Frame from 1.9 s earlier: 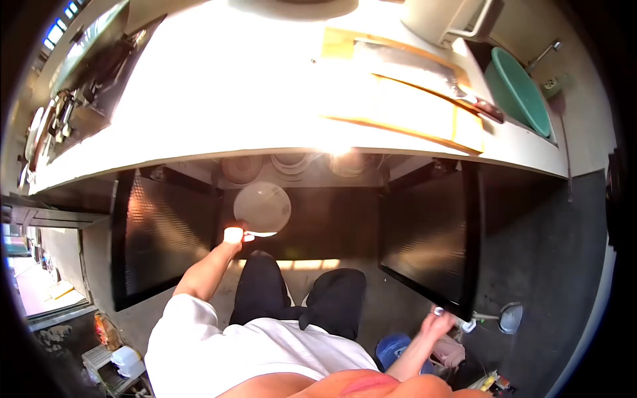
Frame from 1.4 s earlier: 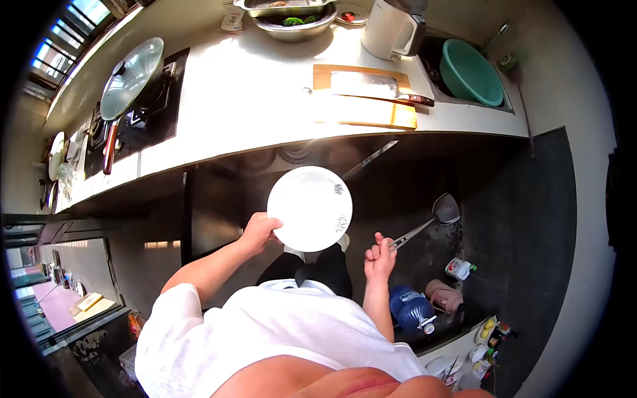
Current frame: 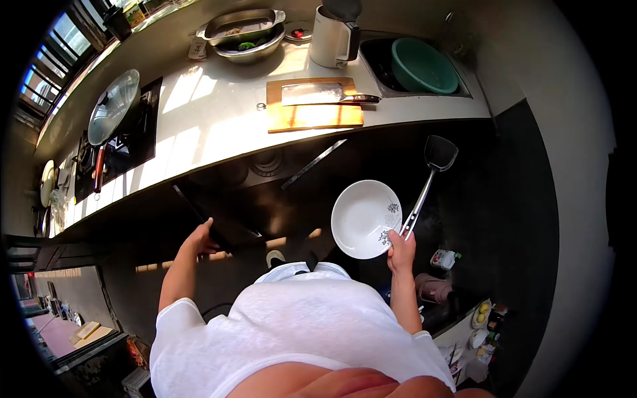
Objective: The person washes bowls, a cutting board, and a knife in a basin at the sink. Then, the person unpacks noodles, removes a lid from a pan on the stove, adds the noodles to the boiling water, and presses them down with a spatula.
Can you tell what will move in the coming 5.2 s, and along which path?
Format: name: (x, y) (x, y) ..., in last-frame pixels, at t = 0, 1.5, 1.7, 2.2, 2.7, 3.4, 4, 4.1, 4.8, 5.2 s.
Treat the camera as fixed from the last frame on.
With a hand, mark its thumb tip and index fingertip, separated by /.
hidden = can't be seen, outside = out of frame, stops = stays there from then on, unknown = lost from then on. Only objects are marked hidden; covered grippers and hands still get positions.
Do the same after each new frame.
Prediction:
white plate with floral print: (366, 219) (451, 40) (448, 36) (450, 32) (446, 30) (450, 26) (449, 26) (449, 27) (449, 29) (452, 33)
metal spatula: (426, 185) (416, 45) (416, 42) (411, 39) (409, 36) (409, 40) (409, 40) (409, 40) (408, 42) (408, 46)
left hand: (213, 220)/(217, 236) (434, 48)/(434, 52) (432, 43)/(429, 45) (435, 41)/(435, 44) (431, 38)/(428, 41) (436, 34)/(430, 34) (434, 35)/(430, 36) (434, 35)/(430, 36) (434, 37)/(430, 38) (438, 46)/(435, 46)
right hand: (391, 230)/(395, 226) (451, 69)/(442, 69) (453, 64)/(443, 63) (449, 57)/(444, 59) (447, 52)/(445, 55) (445, 44)/(441, 38) (436, 43)/(433, 35) (437, 43)/(434, 36) (435, 42)/(431, 35) (445, 57)/(440, 60)

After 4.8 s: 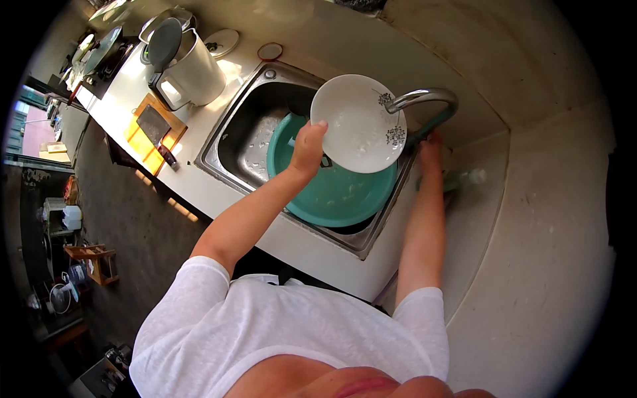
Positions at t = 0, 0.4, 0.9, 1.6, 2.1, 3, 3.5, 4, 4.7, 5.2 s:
white plate with floral print: (358, 123) (332, 136) (303, 138) (274, 138) (287, 144) (115, 123) (122, 99) (122, 93) stops
metal spatula: (303, 109) (279, 116) (261, 121) (312, 81) (341, 130) (125, 147) (124, 108) stops
left hand: (321, 123)/(332, 122) (291, 144)/(310, 142) (261, 152)/(285, 153) (239, 150)/(253, 144) (266, 153)/(263, 129) (101, 134)/(113, 131) (116, 109)/(120, 110) (101, 154)/(106, 154) (97, 255)/(103, 255) (89, 239)/(93, 242)
right hand: (421, 139)/(429, 126) (323, 171)/(312, 171) (286, 170)/(281, 170) (318, 175)/(317, 172) (349, 231)/(350, 220) (107, 185)/(110, 181) (125, 152)/(127, 149) (145, 188)/(150, 189) (134, 288)/(138, 287) (131, 301)/(135, 299)

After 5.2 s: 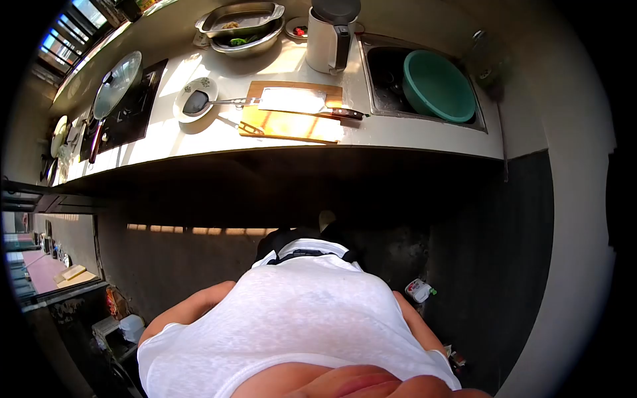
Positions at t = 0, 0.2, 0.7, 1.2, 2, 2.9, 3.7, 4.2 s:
small white bowl: hidden (427, 381) (427, 381) (427, 381) (427, 381) (423, 380) (435, 307) (450, 173)
shallow white dish: hidden hidden hidden (419, 382) (419, 382) (421, 374) (432, 299) (446, 161)
left hand: (249, 295)/(253, 298) (218, 281)/(221, 281) (301, 277)/(301, 276) (330, 350)/(329, 345) (336, 346)/(334, 342) (328, 344)/(324, 341) (397, 291)/(396, 283) (449, 155)/(441, 150)
right hand: (375, 305)/(373, 303) (331, 333)/(330, 330) (304, 374)/(306, 371) outside/(327, 396) (407, 393)/(407, 389) (413, 382)/(414, 380) (433, 322)/(438, 313) (464, 190)/(460, 179)

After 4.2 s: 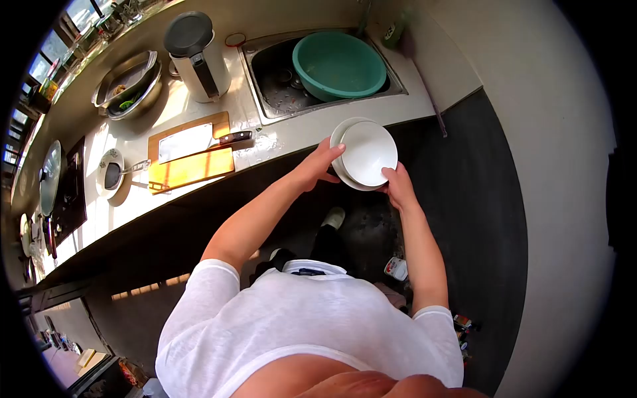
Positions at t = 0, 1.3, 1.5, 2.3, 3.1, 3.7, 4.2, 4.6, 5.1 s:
small white bowl: (369, 153) (345, 73) (345, 73) (345, 73) (345, 73) (345, 73) (343, 68) (341, 73) (345, 64)
shallow white dish: (343, 151) (353, 45) stops
left hand: (343, 144)/(341, 137) (337, 180)/(333, 181) (334, 173)/(333, 176) (350, 104)/(348, 107) (319, 67)/(319, 71) (314, 67)/(321, 69) (320, 70)/(319, 75) (331, 65)/(330, 71) (335, 62)/(340, 67)
right hand: (384, 171)/(377, 160) (372, 81)/(374, 69) (405, 140)/(404, 130) (425, 24)/(409, 11) (331, 62)/(323, 67) (322, 59)/(322, 67) (348, 80)/(344, 81) (349, 73)/(345, 75) (355, 78)/(350, 78)

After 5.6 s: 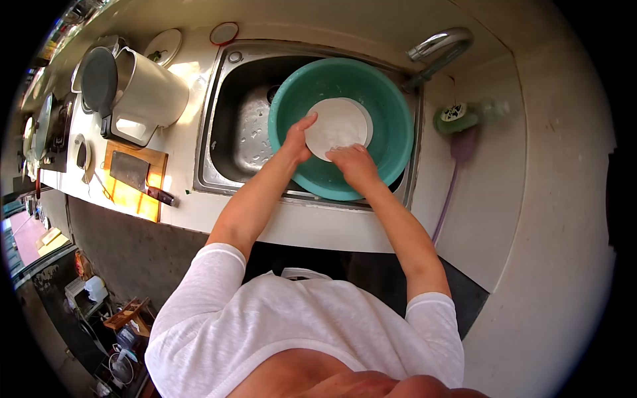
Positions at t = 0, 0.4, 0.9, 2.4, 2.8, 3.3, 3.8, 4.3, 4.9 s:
small white bowl: (335, 128) (340, 132) (376, 131) (355, 126) (285, 137) (238, 160) (188, 151) (171, 148) (171, 148)
shallow white dish: (365, 123) (365, 123) (365, 123) (365, 123) (365, 123) (365, 123) (365, 123) (365, 123) (325, 119)
white electric kettle with gray lid: (139, 95) (139, 95) (139, 95) (139, 95) (139, 95) (142, 92) (144, 82) stops
left hand: (317, 113)/(331, 114) (328, 120)/(328, 122) (329, 122)/(328, 129) (343, 148)/(341, 111) (269, 133)/(269, 120) (158, 136)/(155, 138) (142, 116)/(151, 114) (200, 128)/(216, 118) (312, 126)/(314, 131)
right hand: (337, 160)/(332, 156) (324, 162)/(324, 155) (376, 143)/(378, 136) (337, 155)/(340, 138) (318, 152)/(324, 148) (261, 171)/(259, 162) (211, 155)/(213, 150) (252, 145)/(264, 118) (334, 147)/(328, 143)

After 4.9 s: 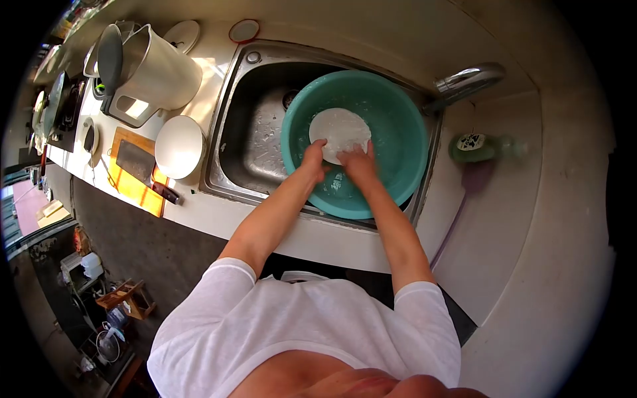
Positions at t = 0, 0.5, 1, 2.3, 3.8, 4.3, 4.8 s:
shallow white dish: (339, 135) (349, 138) (342, 137) (372, 129) (367, 144) (369, 135) (345, 145)
left hand: (326, 139)/(327, 143) (332, 140)/(330, 144) (333, 142)/(325, 131) (340, 118)/(350, 122) (339, 137)/(352, 137) (339, 129)/(349, 130) (318, 135)/(328, 132)
right hand: (345, 162)/(340, 157) (343, 164)/(338, 156) (339, 170)/(335, 159) (409, 130)/(417, 111) (353, 186)/(349, 171) (472, 100)/(462, 96) (361, 163)/(354, 160)

